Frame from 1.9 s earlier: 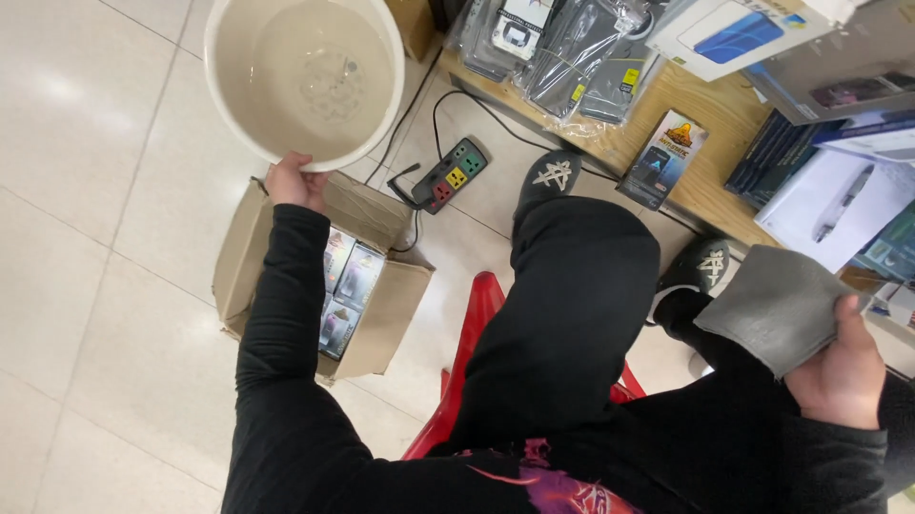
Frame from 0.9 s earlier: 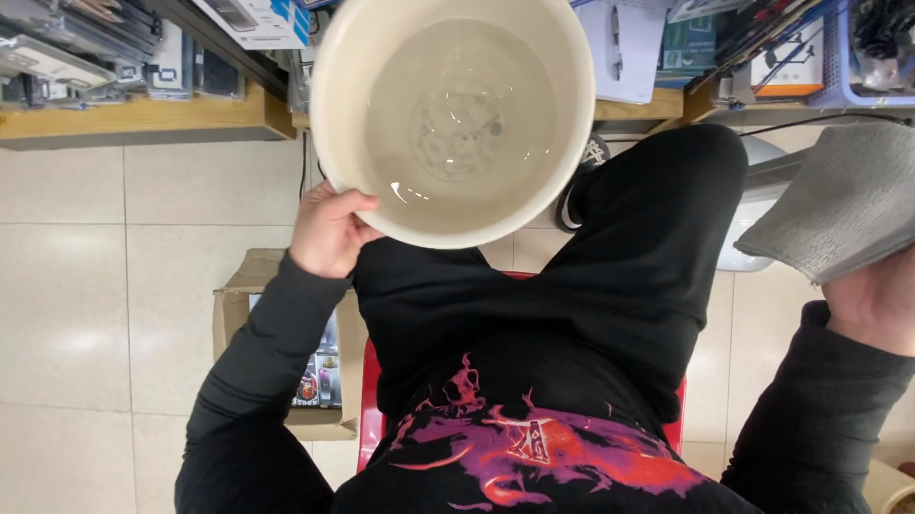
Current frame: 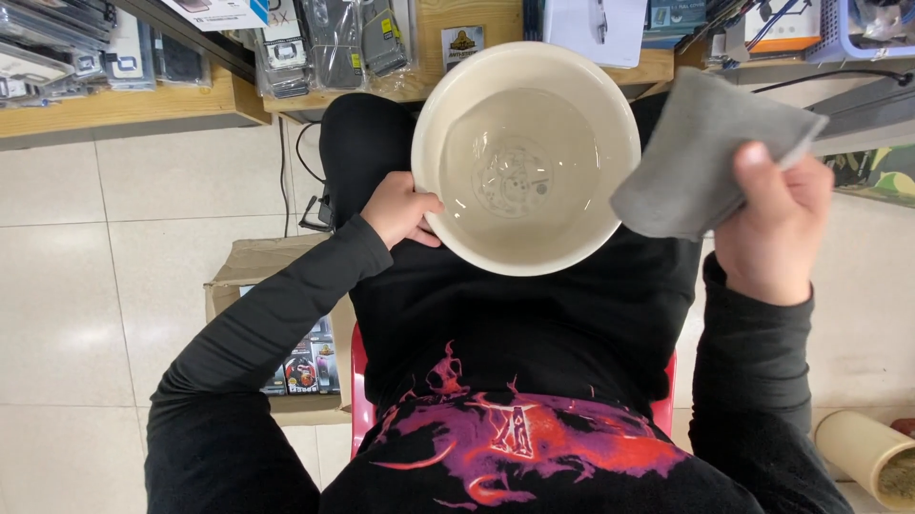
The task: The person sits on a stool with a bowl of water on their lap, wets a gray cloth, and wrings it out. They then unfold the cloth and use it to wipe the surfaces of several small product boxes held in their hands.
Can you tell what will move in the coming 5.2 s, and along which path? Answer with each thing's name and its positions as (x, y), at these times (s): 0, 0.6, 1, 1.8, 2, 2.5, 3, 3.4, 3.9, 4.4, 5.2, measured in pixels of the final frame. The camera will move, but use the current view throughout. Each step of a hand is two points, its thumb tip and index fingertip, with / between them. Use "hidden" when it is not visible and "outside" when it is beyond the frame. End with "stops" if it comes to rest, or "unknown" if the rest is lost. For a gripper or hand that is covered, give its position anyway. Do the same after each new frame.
gray cloth: (708, 154) (519, 177) (514, 131) (521, 155) (518, 166) (517, 170) (513, 172) (516, 166) (512, 182) (511, 172) (514, 150)
left hand: (441, 206)/(450, 197) (434, 207)/(406, 219) (489, 144)/(481, 139) (509, 180)/(505, 144) (501, 171)/(486, 141) (489, 156)/(481, 159) (488, 145)/(478, 151) (500, 145)/(490, 146) (504, 120)/(520, 128) (504, 116)/(513, 123) (496, 119)/(490, 130)
right hand: (748, 148)/(734, 144) (549, 154)/(557, 136) (519, 192)/(507, 166) (526, 158)/(544, 139) (536, 155)/(556, 139) (534, 154)/(556, 139) (534, 153)/(552, 152) (538, 138)/(540, 148) (515, 123)/(510, 141) (513, 118)/(514, 145) (533, 110)/(535, 132)

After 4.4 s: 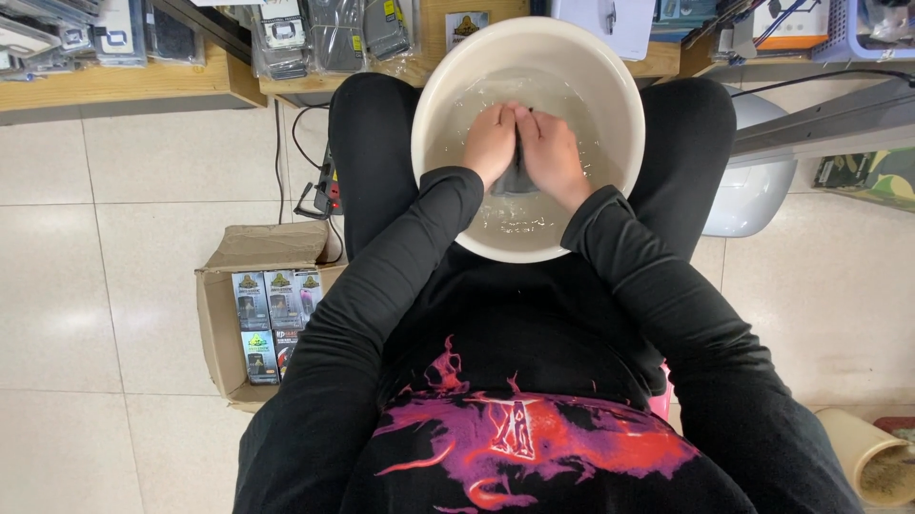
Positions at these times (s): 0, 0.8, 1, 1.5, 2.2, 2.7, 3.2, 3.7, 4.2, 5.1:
gray cloth: (515, 164) (518, 142) (521, 145) (526, 167) (524, 163) (520, 148) (525, 135) (532, 157) (514, 155) (519, 142)
left hand: (510, 106)/(518, 114) (501, 109)/(494, 121) (506, 107)/(502, 118) (520, 117)/(531, 137) (519, 110)/(529, 128) (502, 121)/(482, 123) (501, 92)/(501, 107) (529, 102)/(538, 117) (508, 93)/(522, 109) (501, 121)/(488, 126)
right hand: (519, 108)/(518, 136) (539, 101)/(540, 124) (539, 104)/(532, 120) (538, 111)/(532, 126) (535, 111)/(528, 129) (535, 136)/(555, 134) (550, 104)/(540, 120) (539, 84)/(535, 112) (522, 104)/(516, 131) (538, 123)/(554, 135)

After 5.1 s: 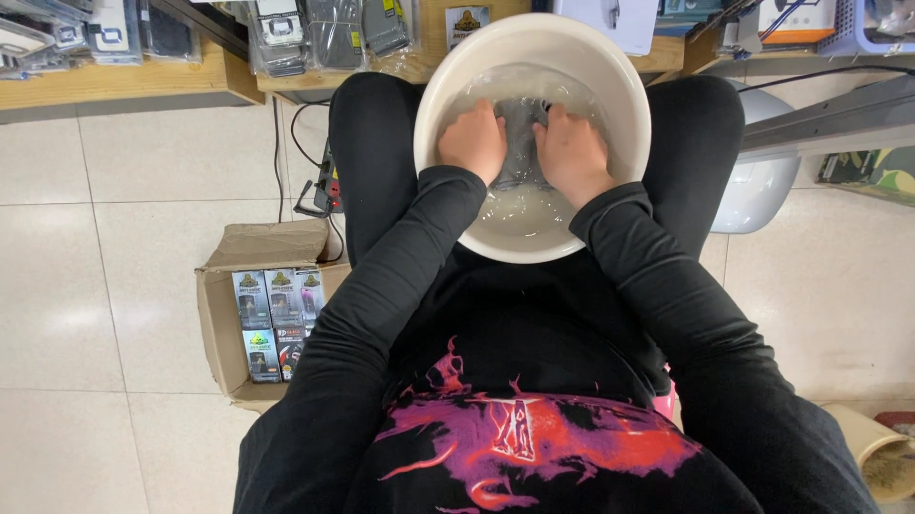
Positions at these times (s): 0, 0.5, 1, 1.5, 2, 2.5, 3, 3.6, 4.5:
gray cloth: (520, 143) (531, 137) (518, 132) (535, 116) (519, 144) (524, 152) (515, 153) (527, 135) (521, 151)
left hand: (503, 121)/(489, 126) (527, 118)/(526, 127) (516, 116)/(526, 129) (483, 90)/(485, 119) (497, 133)/(484, 133) (524, 108)/(535, 125) (515, 97)/(519, 112) (517, 116)/(509, 117) (516, 99)/(524, 129)
right hand: (539, 123)/(556, 135) (539, 113)/(554, 112) (520, 128)/(533, 122) (593, 106)/(604, 115) (545, 131)/(560, 136) (532, 95)/(525, 120) (523, 116)/(512, 144) (551, 100)/(552, 116) (530, 104)/(526, 138)

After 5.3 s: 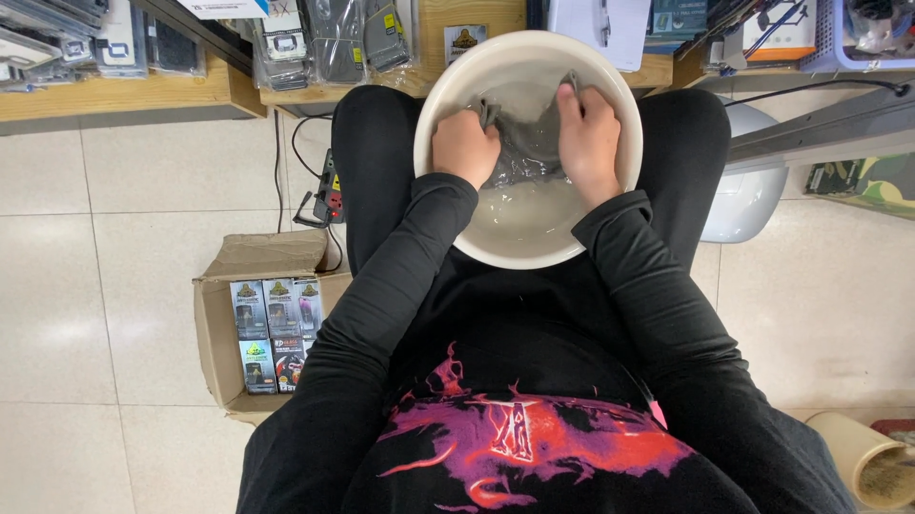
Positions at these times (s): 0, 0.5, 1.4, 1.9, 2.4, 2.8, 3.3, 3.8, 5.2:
gray cloth: (526, 143) (509, 169) (521, 162) (522, 171) (520, 150) (514, 168) (533, 157) (558, 127) (538, 159)
left hand: (488, 127)/(480, 142) (504, 108)/(512, 112) (510, 129)/(505, 130) (522, 109)/(533, 125) (496, 139)/(479, 103) (496, 180)/(498, 134) (518, 190)/(513, 118) (566, 183)/(552, 109) (508, 149)/(521, 108)
right hand: (568, 87)/(578, 121) (513, 124)/(508, 147) (538, 113)/(544, 134) (535, 99)/(528, 126) (538, 144)/(553, 124) (530, 165)/(539, 155) (535, 133)/(572, 150) (562, 94)/(616, 133) (518, 167)/(519, 164)

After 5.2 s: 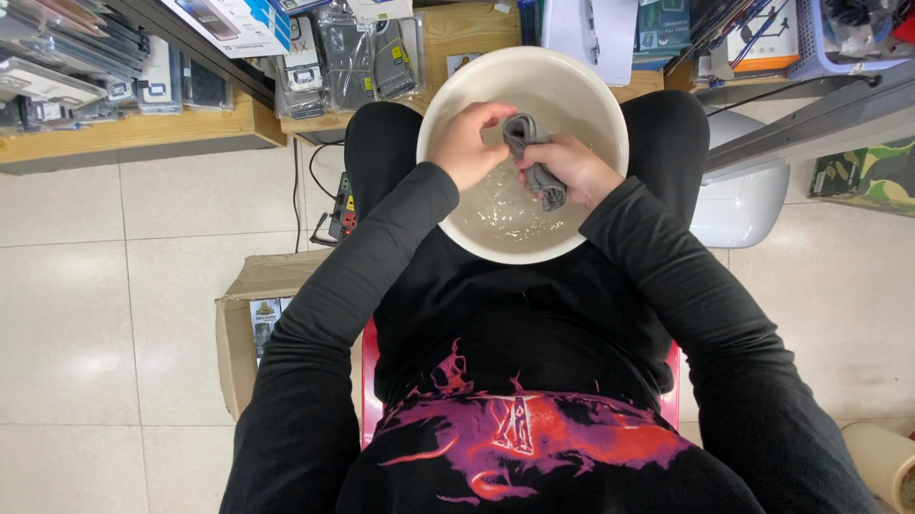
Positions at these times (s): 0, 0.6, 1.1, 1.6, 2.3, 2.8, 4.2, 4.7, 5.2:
gray cloth: (533, 157) (522, 158) (512, 140) (521, 142) (519, 136) (516, 135) (524, 138) (503, 124) (505, 130)
left hand: (505, 149)/(515, 111) (499, 149)/(503, 151) (509, 169)/(497, 166) (501, 170)/(518, 121) (497, 144)/(503, 139) (502, 146)/(501, 146) (497, 142)/(506, 141) (503, 141)/(495, 138) (522, 155)/(512, 142)
right hand: (515, 164)/(516, 163) (520, 178)/(534, 182) (524, 146)/(529, 134) (517, 161)/(523, 163) (523, 150)/(533, 156) (530, 124)/(534, 127) (532, 148)/(538, 165) (519, 105)/(526, 112) (516, 108)/(524, 115)

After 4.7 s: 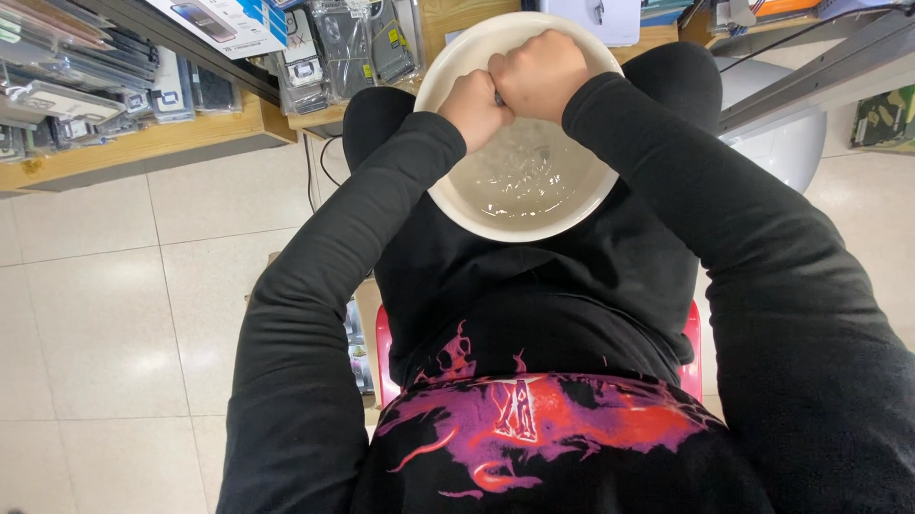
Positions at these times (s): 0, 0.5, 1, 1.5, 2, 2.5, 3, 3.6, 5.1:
gray cloth: (499, 97) (500, 103) (510, 119) (524, 134) (501, 112) (493, 103) (502, 103) (521, 98) (490, 89)
left hand: (501, 115)/(491, 112) (519, 128)/(507, 114) (495, 144)/(509, 94) (514, 123)/(514, 120) (505, 123)/(497, 127) (499, 116)/(473, 117) (510, 76)/(503, 117) (521, 78)/(512, 111) (502, 139)/(492, 111)
right hand: (515, 75)/(523, 81) (510, 79)/(519, 84) (502, 143)/(516, 130) (511, 172)/(532, 164) (518, 105)/(534, 111) (510, 82)/(509, 84) (501, 92)/(510, 91) (508, 95)/(511, 106) (481, 94)/(509, 100)

